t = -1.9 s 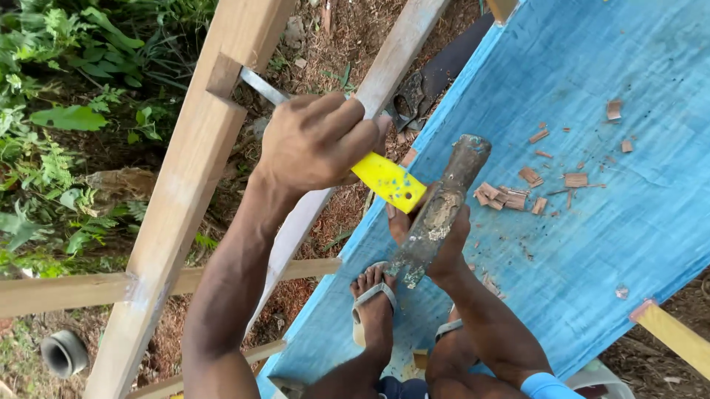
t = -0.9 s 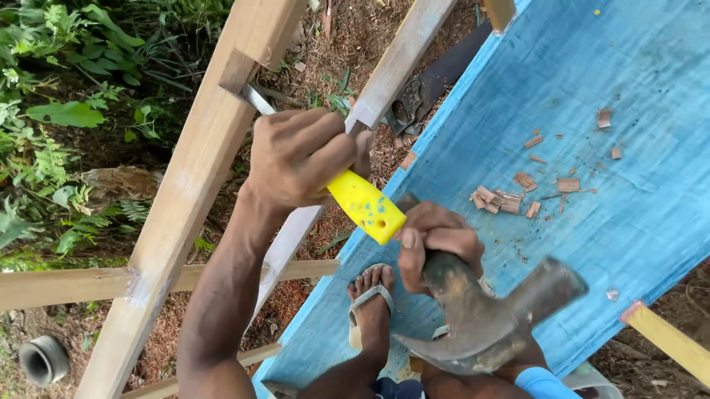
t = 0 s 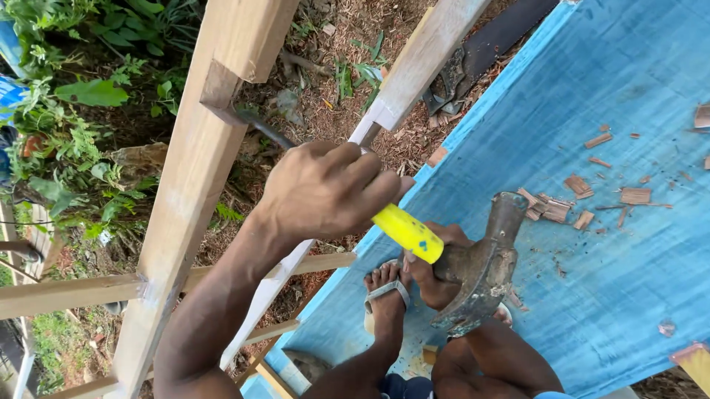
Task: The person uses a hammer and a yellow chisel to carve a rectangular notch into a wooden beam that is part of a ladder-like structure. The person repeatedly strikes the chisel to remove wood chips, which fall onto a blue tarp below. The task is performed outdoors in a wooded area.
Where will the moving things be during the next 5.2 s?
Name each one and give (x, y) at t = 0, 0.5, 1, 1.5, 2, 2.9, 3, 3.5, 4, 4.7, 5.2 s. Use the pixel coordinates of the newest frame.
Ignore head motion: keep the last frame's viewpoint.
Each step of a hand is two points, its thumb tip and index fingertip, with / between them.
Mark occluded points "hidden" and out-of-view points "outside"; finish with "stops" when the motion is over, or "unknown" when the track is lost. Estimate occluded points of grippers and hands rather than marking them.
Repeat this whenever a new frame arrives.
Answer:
yellow-handled chisel: (393, 222) (381, 233) (355, 236) (320, 188) (379, 237) (358, 228) (356, 228) (326, 221) (375, 244) (357, 246) (365, 248)
rusty claw hammer: (475, 268) (472, 282) (486, 386) (378, 238) (454, 284) (495, 371) (449, 343) (384, 255) (473, 289) (452, 291) (452, 294)
left hand: (401, 186)/(370, 193) (389, 178)/(358, 191) (374, 189)/(342, 198) (354, 191)/(333, 180) (394, 198)/(363, 201) (373, 183)/(342, 190) (375, 186)/(341, 190) (345, 175)/(328, 176) (413, 200)/(358, 206) (398, 191)/(346, 206) (401, 191)/(346, 207)
right hand: (403, 249)/(421, 249) (409, 273)/(417, 256) (412, 289)/(430, 295) (400, 243)/(412, 253) (396, 255)/(411, 253) (411, 264)/(417, 279) (394, 270)/(410, 283) (393, 226)/(403, 240) (414, 274)/(424, 256) (397, 282)/(407, 260) (394, 280)/(409, 260)

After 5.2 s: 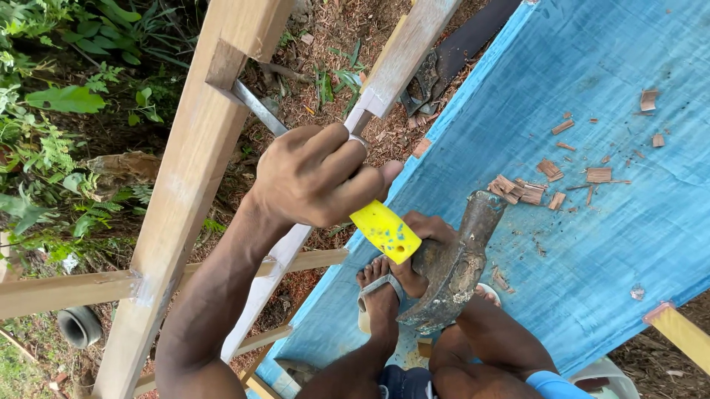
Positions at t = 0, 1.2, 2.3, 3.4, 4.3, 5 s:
yellow-handled chisel: (374, 221) (353, 210) (357, 202) (366, 188) (382, 189) (402, 145)
rusty claw hammer: (453, 266) (406, 245) (431, 276) (423, 228) (470, 248) (518, 252)
left hand: (404, 165)/(353, 183) (387, 150)/(345, 168) (380, 151)/(354, 166) (391, 136)/(362, 153) (402, 136)/(372, 152) (403, 113)/(398, 93)
right hand: (397, 258)/(409, 239) (429, 215)/(434, 221) (402, 236)/(424, 253) (406, 210)/(418, 234) (399, 240)/(414, 244) (431, 182)/(435, 215)

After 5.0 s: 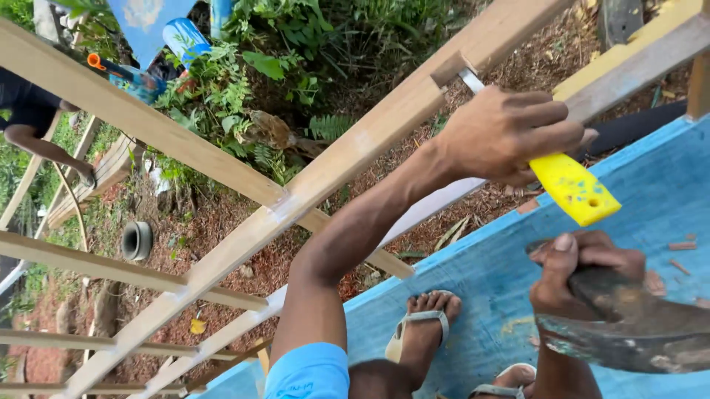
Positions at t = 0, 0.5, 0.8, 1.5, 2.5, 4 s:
yellow-handled chisel: (559, 176) (542, 194) (550, 190) (538, 195) (530, 204) (539, 217)
rusty claw hammer: (627, 316) (591, 236) (590, 249) (587, 278) (564, 269) (566, 313)
left hand: (572, 151)/(579, 133) (562, 164)/(565, 147) (568, 162)/(550, 154) (558, 161)/(536, 162) (559, 163)/(525, 172) (545, 183)/(531, 187)
right hand: (557, 223)/(546, 254) (528, 222)/(534, 236) (514, 232)/(536, 244) (535, 244)/(541, 264) (526, 242)/(531, 261) (504, 264)/(512, 276)

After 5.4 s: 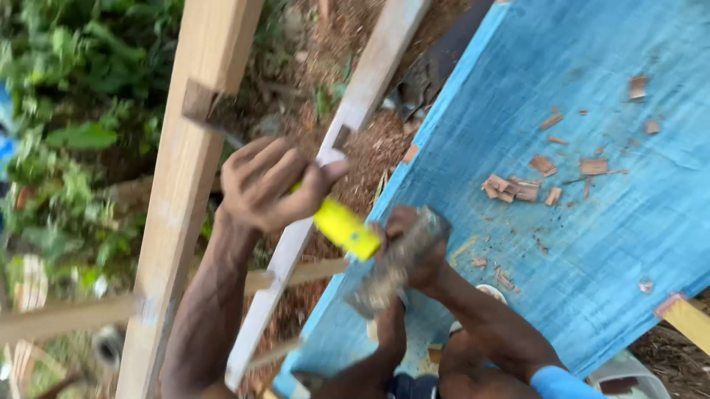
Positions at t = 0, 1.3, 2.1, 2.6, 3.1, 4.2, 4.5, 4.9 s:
yellow-handled chisel: (334, 219) (303, 200) (366, 212) (331, 219) (308, 211) (312, 212) (323, 209) (347, 209)
rusty claw hammer: (397, 262) (441, 335) (422, 269) (438, 271) (388, 273) (474, 337) (426, 291) (424, 253)
left hand: (353, 161)/(328, 177) (329, 151)/(304, 167) (349, 181)/(354, 182) (345, 162)/(308, 188) (323, 159)/(297, 181) (327, 156)/(305, 182) (330, 151)/(309, 178) (357, 152)/(333, 175)
right hand: (374, 228)/(390, 243) (389, 254)/(408, 275) (382, 251)/(399, 256) (379, 251)/(398, 258) (366, 255)/(384, 254) (374, 235)/(402, 263) (366, 229)/(382, 244) (384, 222)/(402, 233)

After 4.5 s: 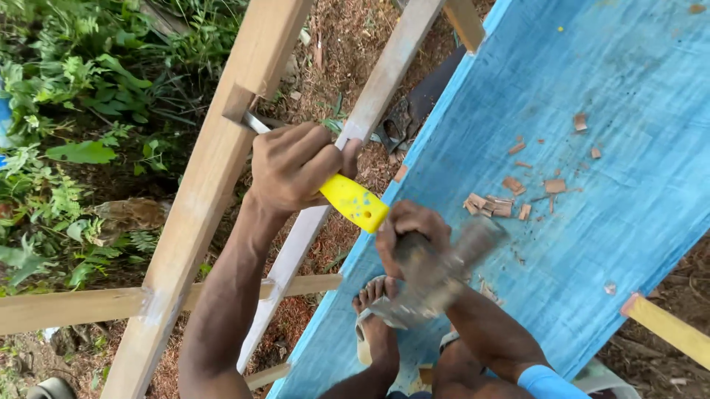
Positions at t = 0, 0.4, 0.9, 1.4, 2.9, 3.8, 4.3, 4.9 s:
yellow-handled chisel: (344, 195) (362, 198) (347, 176) (368, 181) (365, 170) (374, 168) (353, 184) (358, 186)
rusty claw hammer: (430, 272) (421, 253) (401, 215) (411, 218) (464, 246) (431, 192) (489, 258) (419, 235)
left hand: (353, 145)/(332, 169) (373, 149)/(351, 169) (362, 130)/(341, 150) (367, 132)/(350, 151) (371, 118)/(340, 147) (372, 129)/(361, 129) (348, 130)/(334, 156) (351, 138)/(338, 158)
right hand: (377, 218)/(390, 233) (384, 225)/(401, 235) (386, 216)/(401, 236) (381, 219)/(398, 234) (393, 216)/(412, 222) (388, 199)/(404, 212) (403, 207)/(417, 230) (388, 214)/(404, 233)

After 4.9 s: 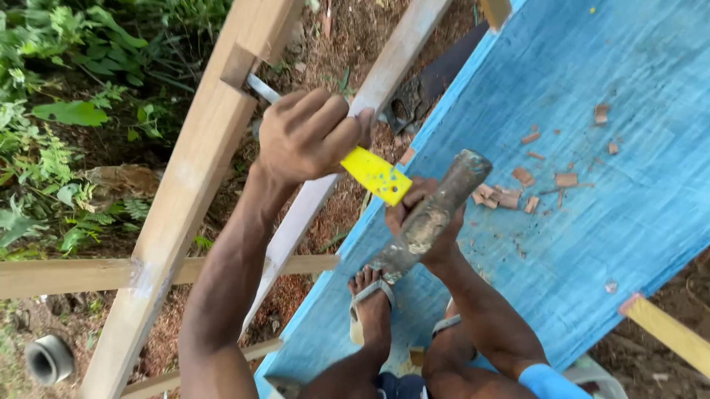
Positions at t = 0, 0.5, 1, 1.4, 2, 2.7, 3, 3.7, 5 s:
yellow-handled chisel: (365, 167) (361, 169) (401, 150) (396, 156) (395, 151) (386, 141) (383, 147) (247, 132) (444, 200)
rusty claw hammer: (427, 222) (450, 233) (511, 212) (492, 216) (482, 226) (470, 220) (440, 207) (463, 203) (498, 251)
left hand: (360, 114)/(345, 136) (364, 120)/(345, 135) (386, 135)/(417, 137) (405, 118)/(377, 128) (414, 110)/(371, 119) (404, 96)/(362, 118) (400, 103)/(383, 105) (287, 126)/(283, 118) (443, 191)/(440, 181)
right hand: (395, 198)/(411, 220) (385, 213)/(408, 219) (432, 206)/(440, 214) (420, 214)/(428, 225) (403, 217)/(416, 219) (400, 199)/(413, 209) (389, 194)/(401, 194) (430, 207)/(437, 216) (461, 250)/(462, 256)

